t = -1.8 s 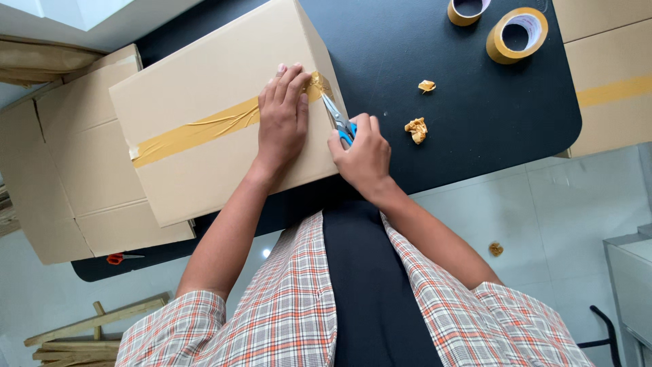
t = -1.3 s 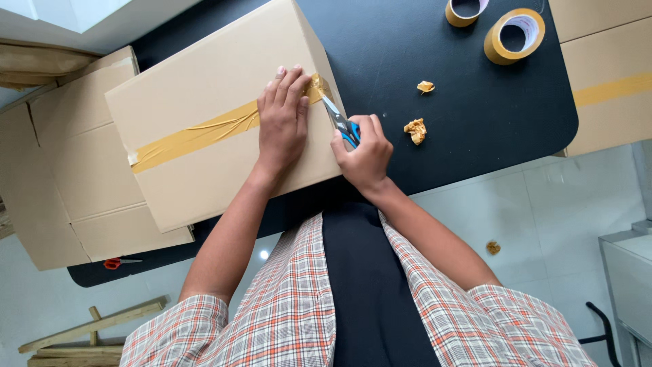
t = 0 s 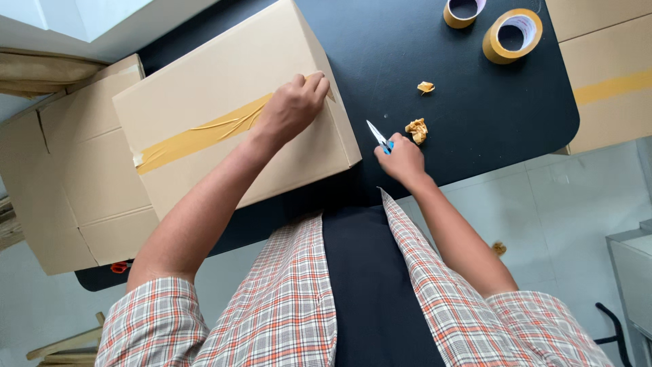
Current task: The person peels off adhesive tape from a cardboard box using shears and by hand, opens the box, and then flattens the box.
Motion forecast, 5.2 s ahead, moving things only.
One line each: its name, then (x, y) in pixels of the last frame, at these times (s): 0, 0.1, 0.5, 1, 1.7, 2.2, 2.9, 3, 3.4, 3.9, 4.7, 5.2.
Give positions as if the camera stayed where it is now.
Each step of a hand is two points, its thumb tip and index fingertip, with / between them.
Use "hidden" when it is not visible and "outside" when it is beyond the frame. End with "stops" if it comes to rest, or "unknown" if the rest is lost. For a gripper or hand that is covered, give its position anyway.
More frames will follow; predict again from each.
brown cardboard box: (234, 112) (234, 112) (234, 112) (234, 112) (234, 112) (234, 112) (248, 107) (250, 104) (252, 115) (231, 119) (238, 127) (244, 123)
blue-handled scissors: (382, 141) (382, 146) (394, 155) stops
strip of yellow-brown packing tape: (229, 125) (231, 126) (237, 128) (235, 122) (229, 123) (234, 115) (240, 114) (242, 111) (252, 120) (237, 121) (235, 128) (226, 129)
left hand: (308, 95)/(316, 91) (309, 91)/(315, 90) (310, 81)/(315, 83) (312, 78)/(313, 86) (306, 83)/(309, 91) (324, 81)/(319, 82) (331, 84)/(326, 67) (332, 84)/(330, 66) (339, 87)/(334, 60) (324, 70)/(325, 67) (335, 82)/(326, 82) (297, 99)/(293, 97)
right hand: (379, 148)/(387, 149) (381, 156)/(392, 148) (346, 105)/(342, 100) (330, 85)/(332, 88) (331, 86)/(335, 88) (335, 87)/(335, 85) (340, 70)/(342, 70) (344, 67)/(345, 67) (397, 35)/(391, 40) (325, 90)/(326, 71) (341, 83)/(336, 57) (350, 81)/(341, 59)

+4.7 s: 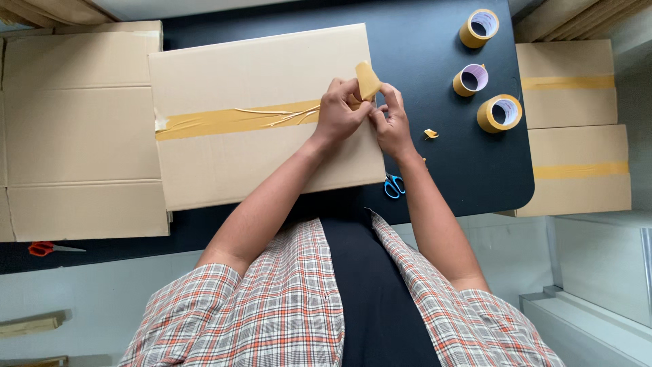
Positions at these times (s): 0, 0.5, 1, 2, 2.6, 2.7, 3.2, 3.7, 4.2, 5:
brown cardboard box: (266, 117) (272, 115) (311, 114) (326, 111) (342, 107) (345, 106) (351, 107) (379, 116) (369, 110) (369, 110)
strip of yellow-brown packing tape: (270, 116) (253, 111) (216, 125) (118, 172) (177, 141) (153, 150) (179, 133) (161, 148) (227, 204) (405, 148)
left hand: (369, 104)/(362, 101) (336, 108)/(334, 104) (245, 100)/(240, 93) (340, 107)/(340, 97) (269, 119)/(259, 121) (285, 118)/(276, 112) (259, 117)/(253, 113) (185, 151)/(159, 135) (350, 196)/(353, 162) (333, 172)/(358, 157)
right hand: (372, 106)/(374, 83) (380, 107)/(377, 86) (427, 105)/(420, 85) (352, 112)/(356, 82) (366, 103)/(372, 80) (354, 104)/(360, 83) (323, 118)/(323, 92) (349, 123)/(355, 101) (398, 123)/(393, 124) (449, 124)/(457, 114)

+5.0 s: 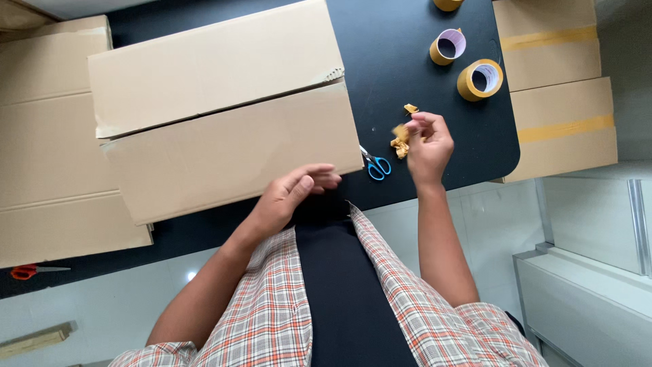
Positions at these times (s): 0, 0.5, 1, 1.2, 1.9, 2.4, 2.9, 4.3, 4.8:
brown cardboard box: (224, 110) (230, 90) (258, 117) (273, 129) (349, 125) (330, 121) (285, 117) (324, 101) (231, 109)
strip of yellow-brown packing tape: (402, 137) (437, 207) stops
left hand: (308, 177)/(330, 161) (156, 148)/(122, 138) (108, 146)/(122, 144) (99, 192)/(142, 192) (184, 222)/(222, 251) (242, 179)/(242, 174) (264, 160)/(255, 149) (241, 154)/(235, 122) (420, 195)/(371, 150)
right hand: (410, 125)/(416, 116) (432, 109)/(435, 109) (295, 97)/(287, 72) (324, 129)/(284, 77) outside (321, 127)/(326, 113) (321, 157)/(316, 142) (472, 85)/(496, 104) (388, 60)/(420, 78)

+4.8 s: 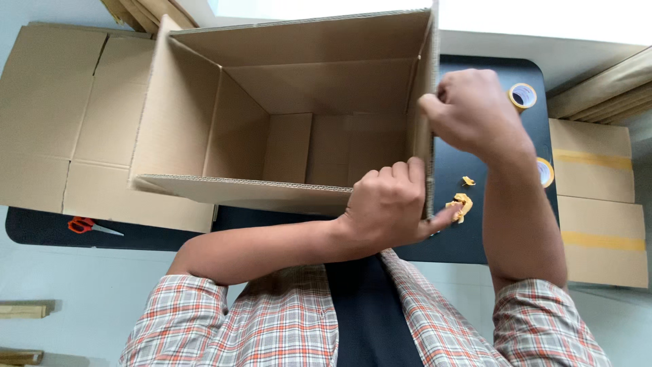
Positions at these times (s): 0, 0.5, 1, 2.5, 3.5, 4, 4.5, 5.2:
brown cardboard box: (295, 122) (294, 84) (294, 50) (347, 68) (356, 95) (355, 107) (370, 103) (370, 97)
left hand: (454, 219)/(411, 173) (197, 26)/(176, 74) outside/(63, 6) (320, 153)/(294, 120) outside (259, 58)/(296, 34) (369, 154)/(367, 116) (380, 134)/(378, 101)
right hand: (434, 98)/(461, 116) (464, 78)/(436, 102) (469, 61)/(463, 54) (518, 64)/(531, 107) (548, 7)/outside (452, 36)/outside (368, 60)/(391, 34) (397, 39)/(401, 34)

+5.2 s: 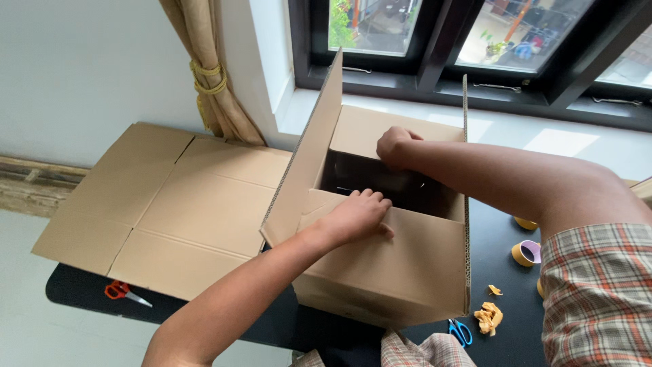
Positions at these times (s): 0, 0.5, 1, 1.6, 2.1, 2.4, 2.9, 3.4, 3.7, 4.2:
brown cardboard box: (377, 204) (353, 188) (351, 200) (372, 191) (380, 190) (372, 182) (330, 220) (276, 349) (245, 315) (167, 218)
left hand: (388, 236)/(385, 207) (270, 217)/(270, 206) (219, 231)/(218, 232) (278, 153)/(262, 119) (246, 209)/(223, 184) (251, 217)/(229, 202) (187, 259)/(152, 269) outside (25, 353)/outside outside
right hand: (396, 159)/(399, 155) (433, 116)/(452, 121) (478, 122)/(510, 130) (551, 130)/(549, 146) (531, 192)/(578, 167) (488, 219)/(498, 210) (451, 219)/(473, 222) (425, 301)/(427, 309) (389, 282)/(392, 290) (312, 211)/(322, 218)

